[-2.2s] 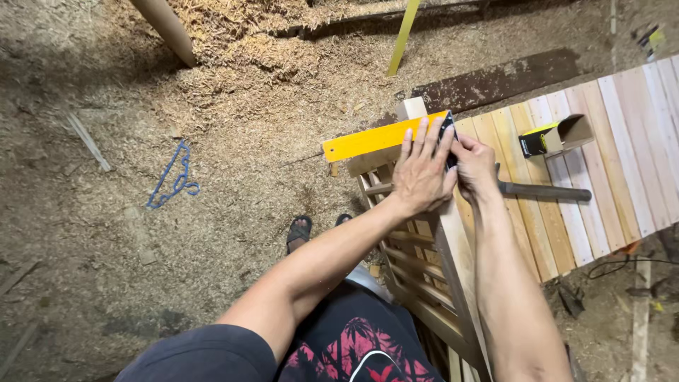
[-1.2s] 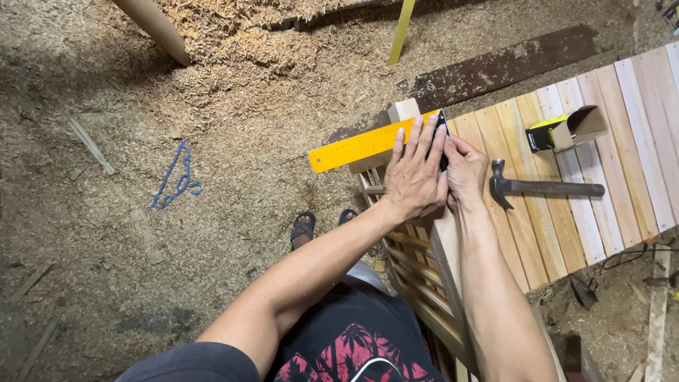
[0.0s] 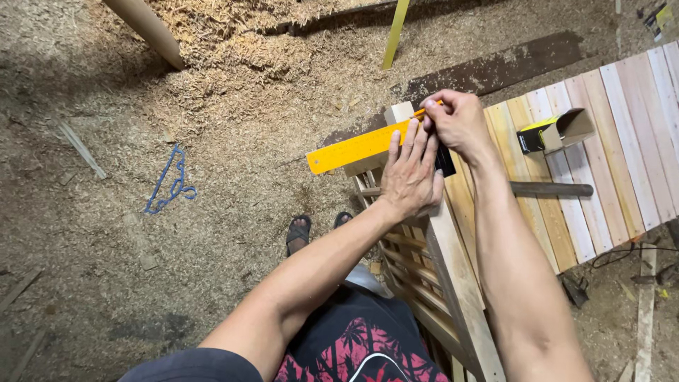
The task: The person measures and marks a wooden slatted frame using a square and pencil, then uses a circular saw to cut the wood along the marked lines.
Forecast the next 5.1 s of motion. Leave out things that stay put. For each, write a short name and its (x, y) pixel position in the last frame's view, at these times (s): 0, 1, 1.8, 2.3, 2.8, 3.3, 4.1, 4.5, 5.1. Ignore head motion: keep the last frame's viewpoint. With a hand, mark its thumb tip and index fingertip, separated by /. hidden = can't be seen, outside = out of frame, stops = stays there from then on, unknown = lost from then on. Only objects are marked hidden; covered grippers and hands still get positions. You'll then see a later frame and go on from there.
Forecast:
yellow try square with black handle: (379, 141) (388, 148) (502, 279) (485, 380) (469, 379) (470, 376) (470, 369) (476, 346) (490, 365)
short orange pencil: (429, 107) hidden hidden hidden outside outside outside outside outside
left hand: (439, 177)/(431, 130) (404, 169)/(386, 114) (505, 281)/(509, 269) outside/(579, 353) (518, 377)/(532, 351) (516, 367)/(547, 351) (514, 361)/(532, 341) (523, 335)/(539, 315) (489, 341)/(520, 343)
right hand: (428, 105)/(423, 109) (435, 116)/(428, 120) (470, 322)/(479, 322) (456, 377)/(456, 375) outside outside outside outside outside

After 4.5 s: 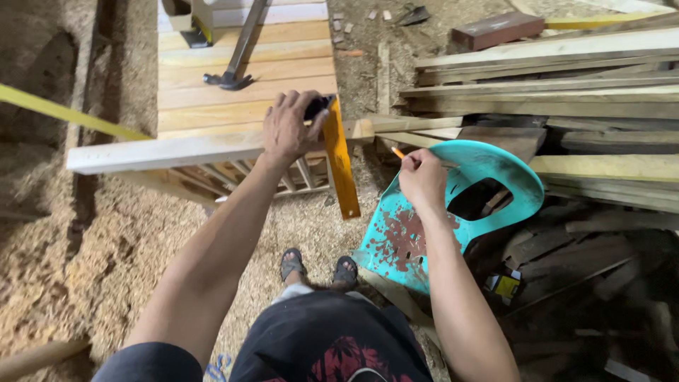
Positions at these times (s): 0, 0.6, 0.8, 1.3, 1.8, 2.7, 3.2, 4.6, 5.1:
yellow try square with black handle: (337, 151) (345, 145) (334, 151) (260, 142) (172, 104) (139, 43) outside outside outside
short orange pencil: (400, 155) (384, 128) (369, 109) (279, 118) hidden hidden hidden hidden outside
left hand: (327, 114)/(316, 97) (328, 141)/(327, 119) (330, 128)/(310, 120) (234, 109)/(215, 109) (126, 86)/(92, 56) (105, 15)/outside outside outside outside
right hand: (406, 156)/(407, 158) (389, 135)/(386, 128) (374, 121)/(368, 119) (267, 125)/(267, 120) (187, 112)/(188, 110) (150, 49)/(153, 45) outside outside outside

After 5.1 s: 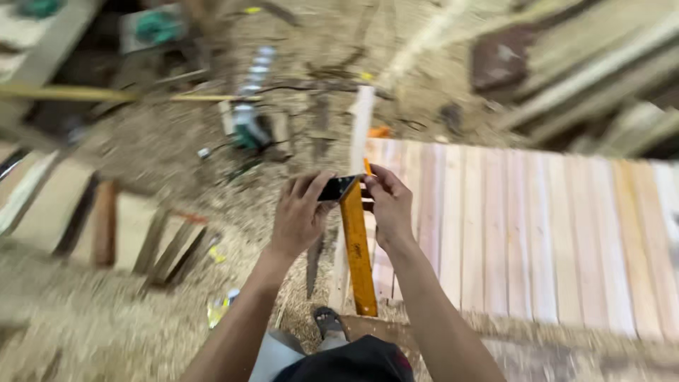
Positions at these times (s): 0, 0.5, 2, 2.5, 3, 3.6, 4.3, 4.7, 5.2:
yellow try square with black handle: (356, 236) (378, 243) (353, 305) (348, 306) (345, 304) (345, 307) (344, 306) (345, 305) (342, 311)
short orange pencil: (368, 169) (436, 213) (331, 364) (303, 348) (321, 344) (323, 338) (352, 329) (334, 371) (326, 357)
left hand: (331, 200)/(330, 174) (387, 199)/(404, 174) (366, 312)/(376, 306) (369, 311)/(377, 304) (368, 307)/(375, 298) (364, 312)/(373, 296) (365, 309)/(373, 300) (364, 306)/(374, 300) (380, 314)/(398, 310)
right hand: (369, 177)/(366, 167) (434, 217)/(428, 215) (325, 363)/(329, 362) (297, 348)/(299, 343) (315, 343)/(318, 341) (317, 337)/(321, 334) (345, 328)/(352, 324) (327, 367)/(333, 361) (320, 357)/(325, 351)

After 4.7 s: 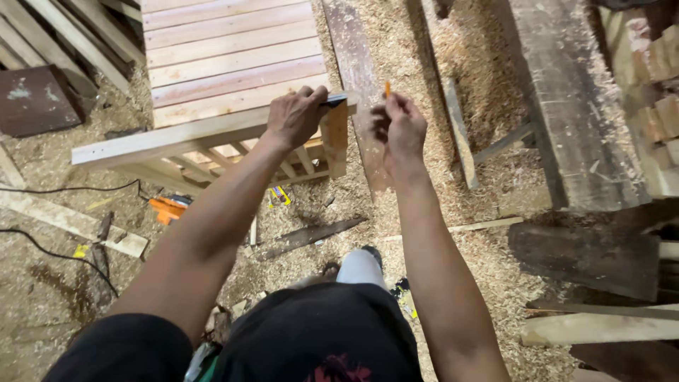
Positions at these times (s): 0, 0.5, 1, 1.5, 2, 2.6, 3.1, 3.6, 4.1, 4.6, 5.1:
yellow try square with black handle: (335, 127) (344, 137) (348, 142) (349, 144) (351, 146) (344, 128) (225, 145) (147, 219) (101, 248) (89, 214) (82, 216)
short orange pencil: (388, 91) (384, 119) (371, 126) (358, 125) (359, 121) (360, 117) (249, 119) (157, 178) (155, 182) (169, 195) (172, 201)
left hand: (329, 104)/(320, 99) (331, 93)/(322, 85) (339, 101)/(331, 88) (340, 104)/(328, 89) (341, 106)/(331, 93) (325, 97)/(309, 88) (206, 142)/(184, 127) (189, 224)/(171, 192) (133, 234)/(125, 215) (121, 207)/(121, 192) (121, 214)/(113, 189)
right hand: (389, 99)/(382, 99) (386, 123)/(380, 124) (374, 133)/(372, 132) (362, 128)/(360, 133) (364, 124)/(361, 132) (368, 116)/(368, 122) (255, 126)/(263, 126) (157, 178)/(168, 176) (157, 188)/(164, 188) (173, 199)/(177, 202) (175, 206)/(178, 209)

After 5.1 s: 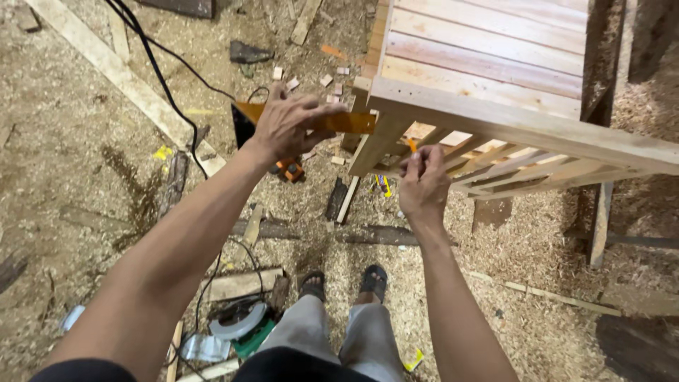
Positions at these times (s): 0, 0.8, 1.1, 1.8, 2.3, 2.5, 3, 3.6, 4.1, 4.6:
yellow try square with black handle: (297, 118) (303, 98) (301, 93) (302, 92) (303, 88) (302, 88) (303, 87) (336, 193) (382, 116) (389, 114)
short orange pencil: (413, 147) (402, 151) (396, 140) (395, 123) (389, 114) (386, 113) (384, 112) (391, 140) (423, 104) hidden
left hand: (337, 135)/(346, 103) (346, 116)/(349, 89) (346, 111)/(347, 87) (347, 113)/(348, 88) (347, 110)/(351, 85) (347, 111)/(350, 85) (347, 111)/(350, 85) (362, 156)/(357, 146) (348, 111)/(361, 114) (429, 71)/(388, 113)
right hand: (416, 154)/(412, 158) (407, 161)/(402, 163) (400, 149)/(398, 145) (404, 127)/(402, 128) (398, 118)/(397, 110) (395, 115)/(394, 111) (392, 114)/(392, 111) (390, 157)/(388, 150) (426, 119)/(424, 114) (437, 101)/(435, 95)

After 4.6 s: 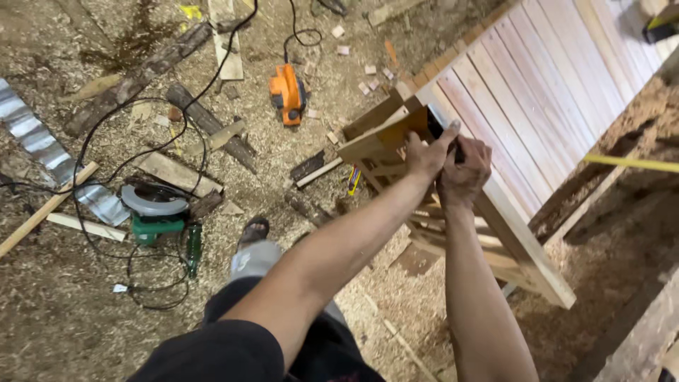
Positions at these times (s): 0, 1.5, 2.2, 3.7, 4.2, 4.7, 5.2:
yellow try square with black handle: (414, 125) (414, 118) (415, 120) (417, 117) (414, 119) (399, 125) (420, 117)
left hand: (466, 115)/(410, 125) (470, 121)/(410, 121) (470, 123)/(410, 121) (477, 118)/(411, 118) (478, 120)/(413, 103) (484, 114)/(447, 100) (482, 112)/(417, 107)
right hand: (453, 141)/(454, 137) (458, 133)/(461, 133) (460, 132)/(462, 137) (490, 115)/(488, 111) (442, 95)/(432, 95) (403, 102)/(407, 106) (455, 89)/(459, 84)

